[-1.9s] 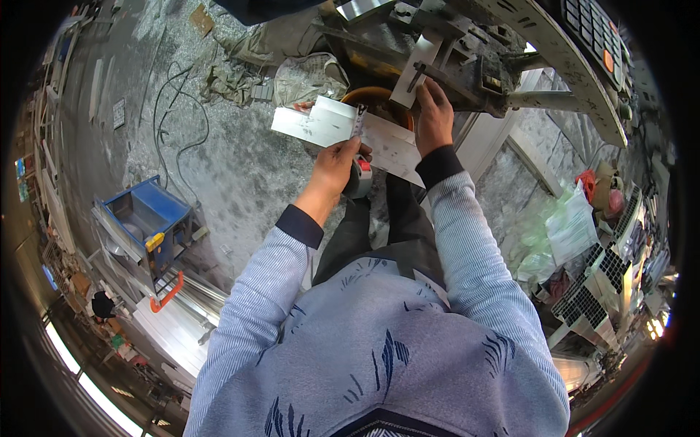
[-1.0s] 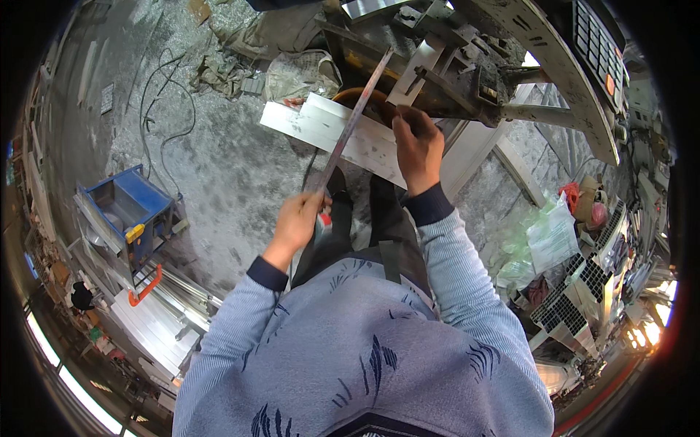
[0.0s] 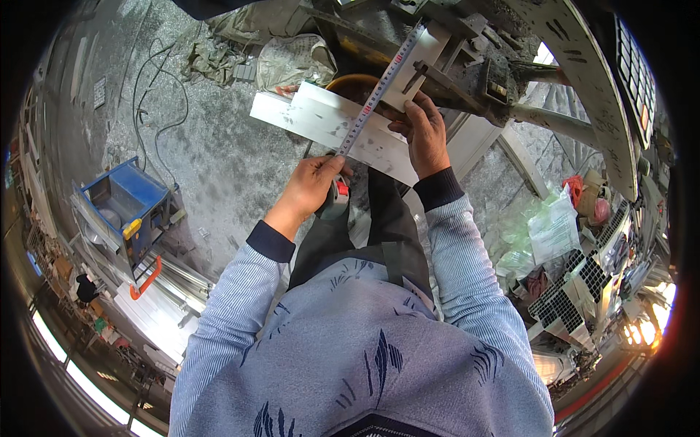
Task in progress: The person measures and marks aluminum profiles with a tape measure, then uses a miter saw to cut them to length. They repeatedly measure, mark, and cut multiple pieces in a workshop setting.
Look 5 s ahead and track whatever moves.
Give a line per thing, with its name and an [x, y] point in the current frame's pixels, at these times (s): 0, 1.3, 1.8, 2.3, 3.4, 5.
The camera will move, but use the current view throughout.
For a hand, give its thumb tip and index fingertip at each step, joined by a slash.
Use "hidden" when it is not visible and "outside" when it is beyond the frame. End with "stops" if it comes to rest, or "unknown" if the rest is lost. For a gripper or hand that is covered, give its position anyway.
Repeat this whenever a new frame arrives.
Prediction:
right hand: [410, 102]/[402, 90] [402, 99]/[391, 88] [400, 103]/[388, 93] stops

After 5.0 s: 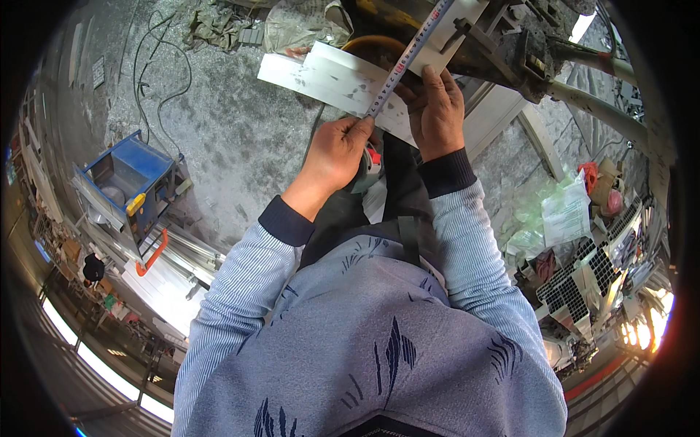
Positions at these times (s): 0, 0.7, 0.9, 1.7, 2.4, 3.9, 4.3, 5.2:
grey and red tape measure: [366, 167] [358, 163] [324, 170] [365, 220] [497, 255] [633, 164] [645, 87] hidden
left hand: [369, 121]/[372, 142] [359, 120]/[362, 138] [321, 129]/[327, 146] [382, 206]/[379, 208] [524, 242]/[518, 240] [616, 135]/[611, 131] [621, 149]/[615, 144] [586, 186]/[579, 182]
right hand: [430, 67]/[416, 57] [419, 69]/[413, 53] [424, 93]/[425, 73] [386, 243]/[413, 197] [497, 253]/[498, 223] [636, 154]/[632, 153] unknown

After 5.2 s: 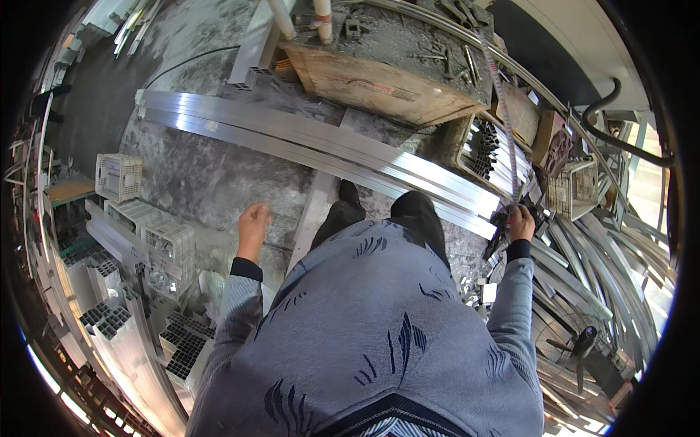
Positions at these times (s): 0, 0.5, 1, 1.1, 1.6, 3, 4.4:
grey and red tape measure: [512, 222] [541, 159] [518, 73] [509, 66] [493, 58] [499, 64] [424, 88]
left hand: [264, 206]/[266, 204] [264, 227]/[270, 226] [317, 268]/[311, 269] [319, 266]/[314, 267] [297, 165]/[298, 168] [320, 238]/[321, 239] [442, 102]/[421, 61]
right hand: [515, 207]/[514, 206] [540, 147]/[540, 145] [509, 66]/[509, 68] [500, 59]/[500, 61] [479, 50]/[480, 52] [477, 49]/[477, 48] [425, 75]/[408, 68]

